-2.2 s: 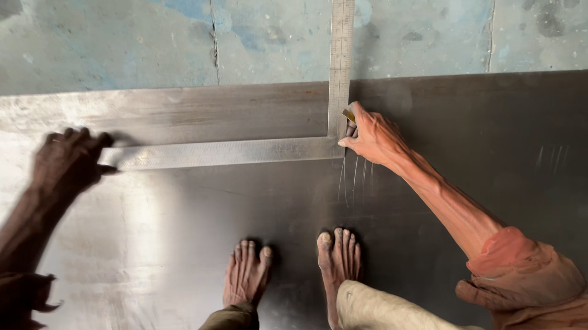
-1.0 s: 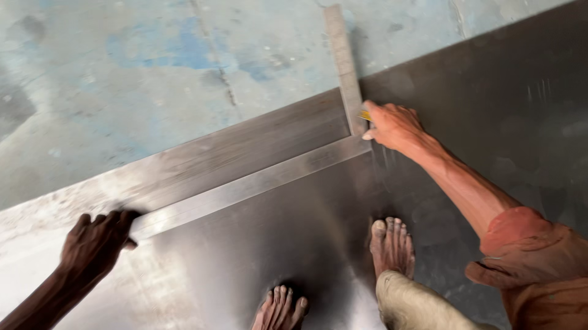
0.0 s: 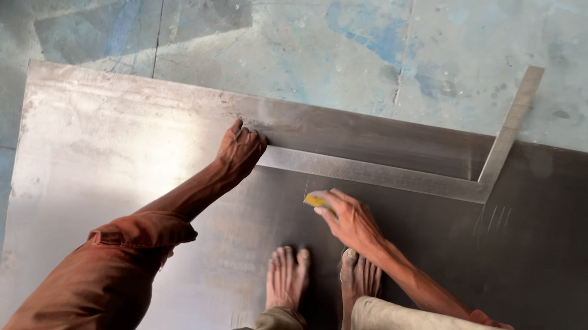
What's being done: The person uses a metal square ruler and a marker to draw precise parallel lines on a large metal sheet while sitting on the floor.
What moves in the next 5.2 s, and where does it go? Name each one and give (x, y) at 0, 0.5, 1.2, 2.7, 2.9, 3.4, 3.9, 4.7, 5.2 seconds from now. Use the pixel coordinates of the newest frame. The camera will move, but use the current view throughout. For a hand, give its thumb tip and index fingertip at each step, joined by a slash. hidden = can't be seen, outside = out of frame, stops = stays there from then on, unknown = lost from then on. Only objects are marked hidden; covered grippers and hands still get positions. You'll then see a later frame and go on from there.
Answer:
L-shaped steel square ruler: (381, 175) (382, 180) (385, 175) (386, 180) (385, 180) (388, 185) (384, 180) stops
small yellow marking tool: (317, 201) (341, 191) (345, 186) (339, 192) (336, 193) (341, 194) (336, 191) (337, 192) (330, 215)
left hand: (250, 154)/(254, 142) (250, 159)/(262, 139) (251, 157)/(265, 134) (255, 160)/(265, 142) (255, 160)/(267, 142) (257, 159)/(265, 142) (255, 160)/(267, 140) (253, 159)/(262, 143) (253, 162)/(260, 146)
right hand: (315, 210)/(311, 195) (335, 196)/(339, 184) (339, 197)/(342, 184) (332, 198)/(336, 187) (333, 197)/(335, 188) (337, 197)/(338, 185) (332, 194)/(334, 184) (331, 201)/(332, 186) (325, 219)/(323, 214)

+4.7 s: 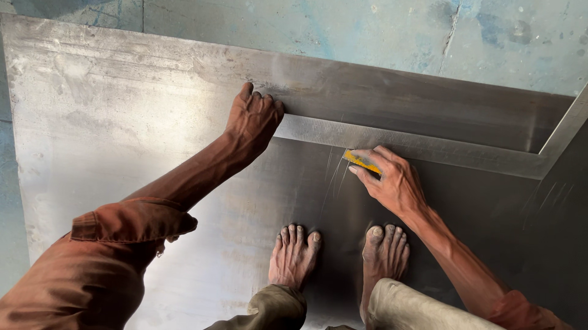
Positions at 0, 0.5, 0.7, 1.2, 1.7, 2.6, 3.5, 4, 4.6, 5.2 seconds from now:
small yellow marking tool: (362, 162) (352, 186) (359, 200) (404, 160) (356, 152) (388, 160) (355, 153) (390, 146) (356, 151) (330, 214)
left hand: (264, 124)/(274, 104) (264, 127)/(272, 107) (265, 129)/(277, 103) (263, 128)/(261, 107) (262, 122)/(266, 103) (258, 119)/(266, 106) (264, 121)/(262, 110) (262, 123)/(260, 102) (264, 121)/(264, 100) (263, 120)/(263, 92)
right hand: (354, 173)/(356, 155) (346, 191)/(344, 184) (350, 207)/(345, 198) (401, 164)/(397, 152) (352, 161)/(351, 145) (379, 164)/(377, 153) (350, 161)/(349, 145) (380, 149)/(384, 135) (350, 159)/(350, 144) (332, 204)/(332, 197)

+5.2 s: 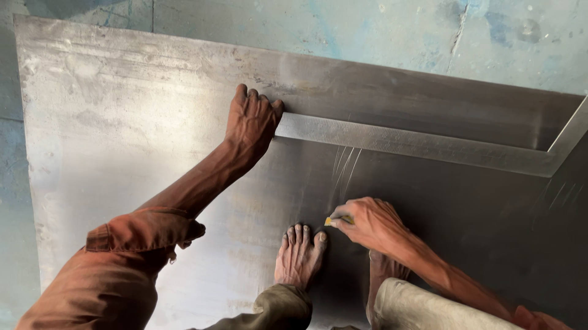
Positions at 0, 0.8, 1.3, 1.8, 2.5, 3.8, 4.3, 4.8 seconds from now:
L-shaped steel square ruler: (417, 144) (412, 147) (402, 138) (400, 137) (420, 143) (420, 145) (424, 135) (453, 132)
small yellow marking tool: (336, 221) (337, 240) (418, 140) (416, 139) (349, 155) (350, 155) (331, 221) (395, 148)
left hand: (270, 127)/(271, 100) (266, 127)/(264, 108) (268, 128)/(272, 107) (262, 127)/(264, 110) (263, 124)/(268, 105) (268, 126)/(271, 106) (272, 112)/(274, 87) (309, 120)/(307, 98)
right hand: (338, 211)/(338, 204) (340, 236)/(338, 229) (407, 156)/(419, 131) (407, 153)/(419, 126) (345, 162)/(346, 148) (346, 161)/(347, 147) (326, 224)/(326, 215) (418, 235)/(422, 217)

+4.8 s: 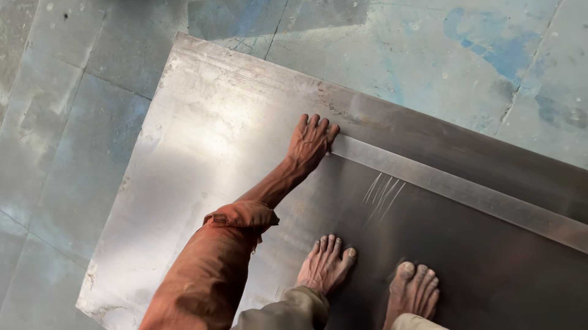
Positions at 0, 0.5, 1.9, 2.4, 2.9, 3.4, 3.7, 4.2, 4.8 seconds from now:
L-shaped steel square ruler: (446, 186) (349, 143) (306, 122) (310, 119) (336, 127) (346, 137) (369, 140) (364, 136) (331, 149)
small yellow marking tool: (390, 183) (472, 123) (392, 129) (412, 129) (452, 147) (462, 157) (434, 171) (323, 184) (427, 182)
left hand: (328, 146)/(330, 128) (281, 155)/(277, 133) (256, 121)/(266, 104) (269, 205)/(267, 187) (303, 242)/(307, 229) (262, 173)/(267, 160) (253, 93)/(256, 81) (271, 135)/(278, 124) (288, 252)/(293, 247)
right hand: (401, 283)/(409, 265) (459, 139)/(464, 135) (388, 147)/(405, 136) (399, 154)/(419, 144) (434, 170)/(459, 155) (446, 178)/(471, 166) (422, 176)/(437, 162) (314, 191)/(318, 176) (416, 179)/(424, 174)

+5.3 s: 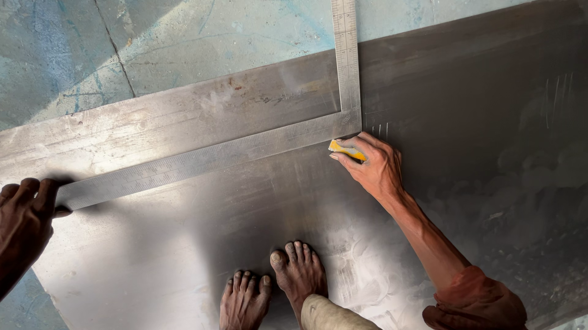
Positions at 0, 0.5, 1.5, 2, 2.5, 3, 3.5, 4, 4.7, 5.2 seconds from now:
L-shaped steel square ruler: (231, 152) (237, 148) (249, 122) (278, 129) (283, 126) (267, 128) stops
small yellow marking tool: (346, 151) (345, 173) (337, 165) (398, 97) (238, 164) (221, 158) (217, 204) (212, 161) (211, 161) (215, 210)
left hand: (264, 284)/(262, 276) (264, 280)/(264, 268) (249, 264)/(249, 248) (87, 149)/(91, 133) (91, 149)/(98, 131) (83, 162)/(89, 132) (86, 152)/(89, 127) (85, 159)/(88, 131) (86, 159)/(90, 134) (81, 158)/(82, 129)
right hand: (334, 156)/(341, 143) (337, 188)/(341, 180) (331, 175)/(329, 161) (390, 121)/(404, 95) (235, 173)/(230, 153) (217, 167)/(217, 152) (205, 216)/(206, 204) (210, 170)/(206, 155) (207, 169)/(204, 154) (210, 213)/(209, 200)

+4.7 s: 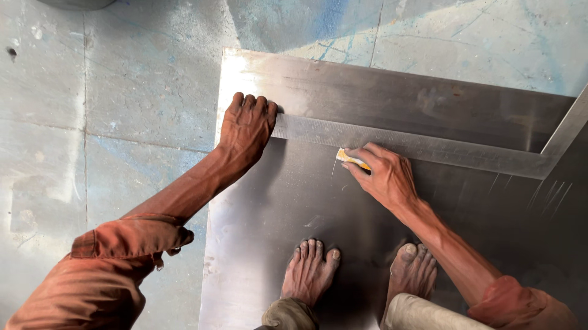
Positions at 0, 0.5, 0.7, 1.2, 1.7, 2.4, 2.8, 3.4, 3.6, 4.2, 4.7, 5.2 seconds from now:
L-shaped steel square ruler: (415, 147) (413, 144) (413, 144) (410, 137) (368, 125) (242, 112) (248, 116) (246, 114) (247, 113) (244, 114) stops
small yellow marking tool: (353, 159) (339, 204) (361, 159) (337, 231) (525, 127) (366, 99) (368, 108) (363, 107) stops
left hand: (253, 127)/(263, 108) (252, 125)/(260, 103) (252, 121)/(263, 103) (248, 117)/(258, 100) (225, 117)/(217, 91) (176, 121)/(184, 92) (179, 123)/(188, 94) (190, 120)/(184, 86) (250, 127)/(230, 92) (231, 128)/(220, 95) (222, 124)/(208, 96) (222, 127)/(208, 96)
right hand: (346, 166)/(348, 151) (335, 205)/(335, 193) (355, 167)/(359, 153) (335, 229)/(336, 223) (492, 136)/(503, 133) (355, 120)/(367, 103) (355, 133)/(372, 112) stops

